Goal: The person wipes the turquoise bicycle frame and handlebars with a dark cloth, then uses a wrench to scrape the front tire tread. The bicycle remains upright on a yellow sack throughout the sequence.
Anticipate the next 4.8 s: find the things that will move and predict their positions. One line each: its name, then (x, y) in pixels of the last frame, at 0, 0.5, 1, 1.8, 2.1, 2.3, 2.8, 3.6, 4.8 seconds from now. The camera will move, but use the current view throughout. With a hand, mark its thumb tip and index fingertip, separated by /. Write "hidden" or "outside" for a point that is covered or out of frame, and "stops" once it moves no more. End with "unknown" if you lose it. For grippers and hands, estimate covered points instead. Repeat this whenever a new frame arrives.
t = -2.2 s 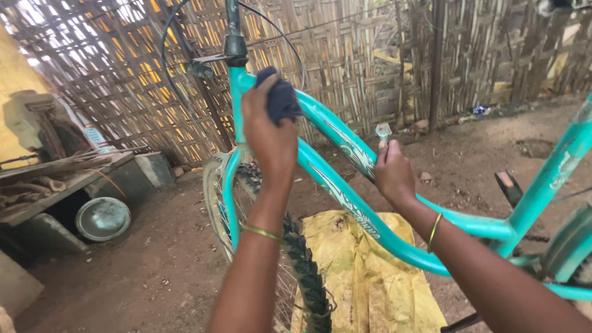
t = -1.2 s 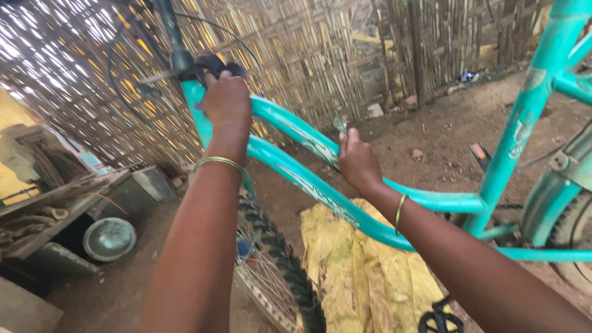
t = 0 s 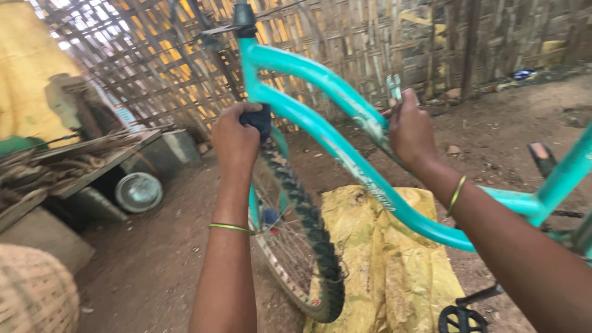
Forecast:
dark cloth: (258, 121) (236, 142) (261, 185) (266, 184) stops
small metal wrench: (395, 91) (386, 82) (368, 64) (283, 130) (276, 128) (259, 118) (265, 122) (274, 128) (277, 125)
left hand: (244, 126)/(255, 107) (232, 143)/(231, 136) (247, 172)/(246, 169) (254, 173)/(248, 163) stops
right hand: (394, 104)/(398, 104) (383, 97)/(391, 97) (365, 82)/(365, 88) (292, 136)/(291, 131) (288, 127)/(287, 126) (273, 115)/(271, 118) (263, 123)/(264, 120) (290, 132)/(283, 127) (287, 123)/(284, 123)

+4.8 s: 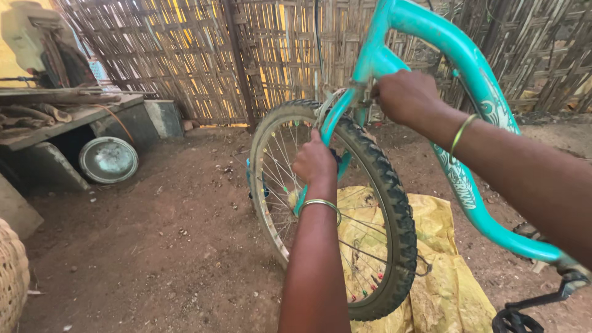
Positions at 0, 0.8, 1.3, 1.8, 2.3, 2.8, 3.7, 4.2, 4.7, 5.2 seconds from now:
small metal wrench: (368, 100) (391, 98) (355, 83) (360, 85) (366, 87) (362, 80) (362, 86) (391, 95) (417, 28) (423, 78)
left hand: (322, 145)/(317, 140) (317, 144)/(315, 137) (320, 146)/(315, 138) (324, 145)/(316, 137) (320, 145)/(317, 138) (319, 145)/(315, 138) (318, 145)/(315, 138) (329, 144)/(319, 137) (320, 143)/(316, 134) (324, 143)/(312, 127)
right hand: (384, 100)/(375, 100) (399, 115)/(395, 112) (378, 86)/(372, 90) (389, 102)/(387, 101) (388, 90)/(383, 88) (385, 81)/(378, 83) (385, 101)/(374, 87) (409, 102)/(412, 100) (430, 31)/(432, 52) (432, 89)/(429, 81)

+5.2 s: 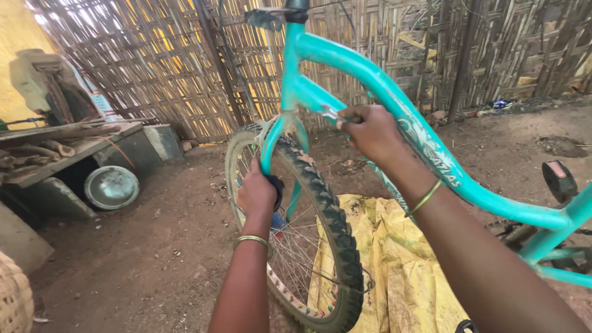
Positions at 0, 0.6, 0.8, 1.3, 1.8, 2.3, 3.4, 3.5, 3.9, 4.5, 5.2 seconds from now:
dark cloth: (276, 190) (237, 165) (239, 169) (280, 183) stops
small metal wrench: (334, 116) (340, 127) (335, 134) (315, 116) (322, 145) (320, 156) (318, 143) (322, 123) (310, 133) (305, 139) (315, 152)
left hand: (268, 176)/(258, 162) (228, 157)/(231, 146) (232, 160)/(232, 148) (271, 176)/(258, 149) (274, 174)/(259, 154) stops
right hand: (340, 125)/(343, 116) (356, 134)/(343, 124) (349, 141)/(340, 134) (334, 125)/(327, 119) (339, 154)/(337, 156) (336, 168)/(334, 160) (331, 159)/(331, 153) (332, 150)/(332, 141) (324, 156)/(319, 142) (321, 161)/(315, 143) (331, 167)/(326, 153)

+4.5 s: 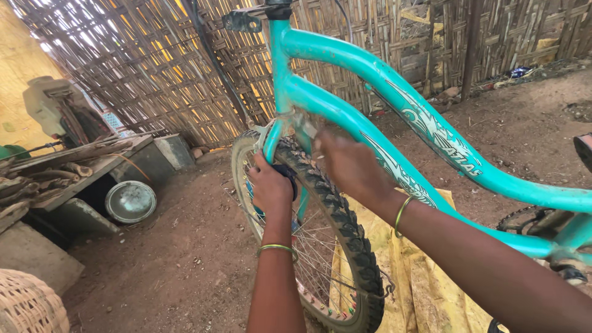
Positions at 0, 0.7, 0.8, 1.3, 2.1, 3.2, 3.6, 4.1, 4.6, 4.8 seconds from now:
dark cloth: (287, 178) (286, 177) (287, 177) (287, 178) (288, 179) (288, 179) (281, 172) (315, 171) (282, 193) (271, 206)
small metal wrench: (308, 129) (322, 142) (322, 119) (330, 103) (335, 126) (329, 169) (340, 112) (337, 121) (331, 150) (336, 152)
left hand: (279, 173)/(259, 152) (278, 172)/(258, 152) (279, 173)/(259, 152) (278, 172)/(257, 151) (280, 172)/(259, 153) (279, 174)/(260, 153) (271, 165)/(253, 148) (303, 168)/(308, 151) (267, 181)/(249, 174) (260, 192)/(252, 185)
right hand: (330, 152)/(320, 132) (342, 158)/(334, 142) (342, 149)/(336, 128) (340, 138)/(338, 119) (348, 153)/(351, 149) (346, 177)/(348, 174) (353, 128)/(357, 120) (350, 133)/(352, 120) (350, 171)/(343, 155) (353, 164)/(359, 159)

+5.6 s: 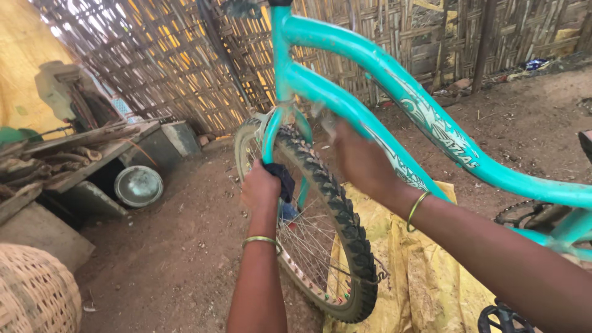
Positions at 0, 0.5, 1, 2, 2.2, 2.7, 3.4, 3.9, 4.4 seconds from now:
small metal wrench: (326, 120) (322, 133) (322, 157) (330, 146) (329, 152) (321, 151) (315, 118) (324, 129) (309, 147)
right hand: (337, 138)/(339, 131) (339, 155)/(341, 146) (336, 161)/(343, 159) (344, 160)/(348, 162) (342, 157)/(345, 169) (332, 159)/(340, 160) (323, 116)/(322, 137) (336, 135)/(329, 130) (324, 143)/(320, 146)

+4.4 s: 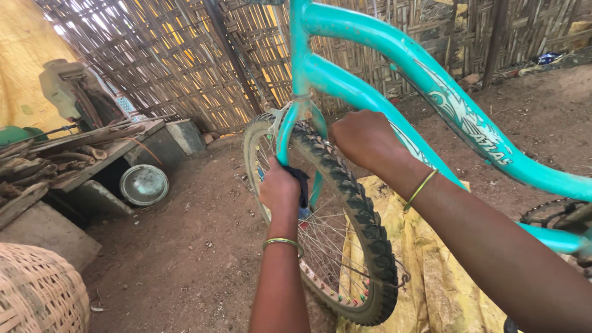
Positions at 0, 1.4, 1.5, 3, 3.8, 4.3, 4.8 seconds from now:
small metal wrench: (328, 144) hidden hidden (344, 129) (369, 170) (359, 192) (365, 194)
right hand: (345, 141)/(341, 143) (342, 141)/(340, 141) (339, 140)/(338, 141) (358, 141)/(352, 135) (387, 175)/(378, 173) (376, 194)/(369, 194) (383, 197)/(378, 198)

